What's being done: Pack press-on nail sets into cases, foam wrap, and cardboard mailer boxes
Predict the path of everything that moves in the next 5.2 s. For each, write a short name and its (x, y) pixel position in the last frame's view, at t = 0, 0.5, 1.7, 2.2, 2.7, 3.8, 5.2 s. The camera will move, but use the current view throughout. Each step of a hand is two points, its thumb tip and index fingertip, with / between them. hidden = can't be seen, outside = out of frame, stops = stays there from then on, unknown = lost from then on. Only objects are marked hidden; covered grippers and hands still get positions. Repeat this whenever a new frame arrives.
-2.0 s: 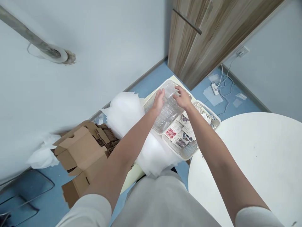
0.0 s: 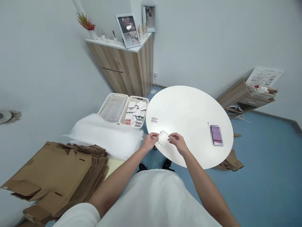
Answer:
clear plastic hinged case: (163, 138) (192, 138) (199, 141) (201, 144) (203, 144) (194, 139) (189, 136)
left hand: (160, 138)/(160, 136) (189, 138)/(180, 128) (197, 151)/(196, 133) (202, 152)/(200, 137) (204, 154)/(201, 138) (192, 147)/(190, 144) (187, 147)/(184, 140)
right hand: (171, 137)/(171, 136) (197, 143)/(199, 142) (201, 150)/(201, 141) (203, 152)/(203, 144) (205, 150)/(205, 143) (204, 141)/(200, 140) (194, 147)/(193, 141)

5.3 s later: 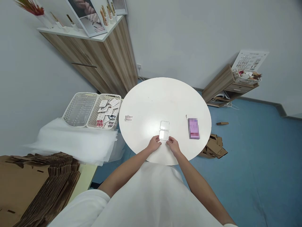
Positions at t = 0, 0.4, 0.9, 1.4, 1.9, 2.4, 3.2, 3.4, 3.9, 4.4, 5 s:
card of press-on nails: (129, 118) (129, 118) (129, 118) (129, 118) (129, 118) (129, 119) (146, 131) (157, 138) (165, 135) stops
left hand: (161, 144)/(159, 136) (161, 144)/(158, 136) (147, 143)/(146, 137) (124, 125)/(124, 119) (125, 124)/(127, 115) (125, 123)/(127, 116) (143, 137)/(145, 126) (154, 143)/(155, 133) (161, 141)/(162, 131) stops
right hand: (167, 142)/(168, 137) (168, 143)/(168, 137) (164, 142)/(163, 138) (139, 130)/(140, 125) (132, 123)/(134, 115) (132, 123)/(133, 116) (149, 136)/(151, 126) (160, 144)/(161, 133) (167, 141)/(168, 132) stops

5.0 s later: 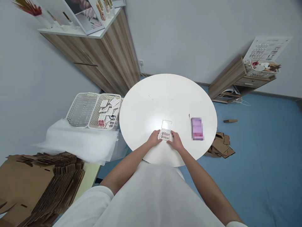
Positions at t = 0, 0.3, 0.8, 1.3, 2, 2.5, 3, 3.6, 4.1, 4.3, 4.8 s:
clear plastic hinged case: (166, 129) (165, 131) (166, 136) (169, 136) (168, 139) (169, 140) (160, 136) (130, 124) (128, 116) stops
card of press-on nails: (166, 135) (165, 136) (166, 140) (169, 141) (168, 140) (169, 140) (160, 137) (130, 124) (128, 116) stops
left hand: (161, 140)/(161, 132) (161, 138)/(161, 134) (162, 141)/(162, 137) (164, 143)/(164, 139) (163, 140)/(163, 137) (165, 144)/(164, 143) (155, 140)/(155, 136) (127, 127)/(126, 124) (127, 120)/(125, 117) (127, 120)/(124, 116) (124, 135)/(124, 131)
right hand: (168, 142)/(170, 131) (169, 142)/(170, 133) (172, 141)/(172, 136) (175, 134)/(174, 131) (175, 142)/(175, 138) (175, 143)/(175, 139) (164, 140)/(166, 136) (132, 127)/(134, 123) (129, 120)/(129, 120) (128, 120)/(128, 120) (132, 130)/(135, 125)

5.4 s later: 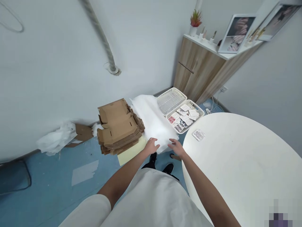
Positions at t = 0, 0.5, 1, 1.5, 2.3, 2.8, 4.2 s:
white foam wrap sheet: (154, 122) (154, 122) (152, 118) (150, 116) (151, 118) (154, 124) (224, 175)
left hand: (159, 145)/(158, 140) (158, 141)/(158, 132) (157, 142)/(157, 132) (156, 131)/(158, 132) (150, 131)/(154, 134) (153, 134)/(150, 131) (225, 172)/(216, 155)
right hand: (169, 144)/(169, 140) (160, 131)/(164, 128) (161, 136)/(162, 130) (159, 132)/(158, 131) (165, 126)/(166, 123) (167, 130)/(168, 127) outside

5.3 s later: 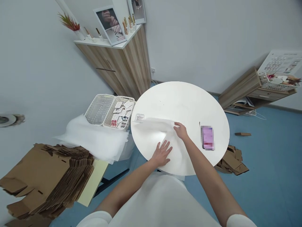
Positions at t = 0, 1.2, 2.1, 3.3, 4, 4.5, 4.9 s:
clear plastic hinged case: (140, 118) (140, 118) (140, 118) (168, 141) (170, 149) stops
card of press-on nails: (140, 118) (140, 118) (140, 118) (167, 141) (170, 149) stops
white foam wrap sheet: (163, 137) (167, 125) (170, 126) stops
left hand: (171, 160)/(174, 148) (164, 149)/(166, 138) (144, 131)/(139, 124) (161, 144)/(162, 138) (161, 157)/(165, 151) (161, 159)/(163, 158) (161, 152)/(162, 154)
right hand: (175, 127)/(174, 122) (176, 148)/(175, 140) (157, 140)/(156, 136) (174, 147)/(172, 143) (172, 165)/(172, 162) (173, 160)/(172, 160) (178, 159)/(177, 160)

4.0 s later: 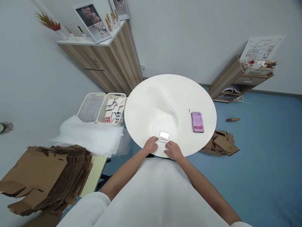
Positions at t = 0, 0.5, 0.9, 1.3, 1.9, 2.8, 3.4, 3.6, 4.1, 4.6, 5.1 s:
clear plastic hinged case: (164, 137) (164, 137) (164, 137) (164, 137) (164, 137) (162, 147) (163, 143) (163, 139) (164, 135) (162, 139) (162, 140)
white foam wrap sheet: (163, 119) (164, 118) (163, 117) (163, 117) (163, 116) (162, 127) (162, 125) (161, 122) (162, 116) (161, 122) (161, 123)
left hand: (156, 144)/(159, 139) (156, 147)/(158, 145) (155, 140)/(156, 142) (155, 137)/(156, 135) (160, 143)/(162, 137) (159, 142)/(159, 141) (161, 143)/(159, 139) (161, 138)/(161, 134) (161, 135)/(162, 132) (159, 138)/(158, 135) (159, 144)/(161, 138)
right hand: (166, 150)/(166, 148) (167, 145)/(166, 147) (171, 144)/(170, 145) (171, 139)/(171, 136) (167, 144)/(166, 139) (166, 141)/(167, 145) (168, 137)/(169, 142) (168, 133)/(168, 138) (168, 133)/(168, 134) (167, 134)/(167, 136) (165, 149)/(165, 141)

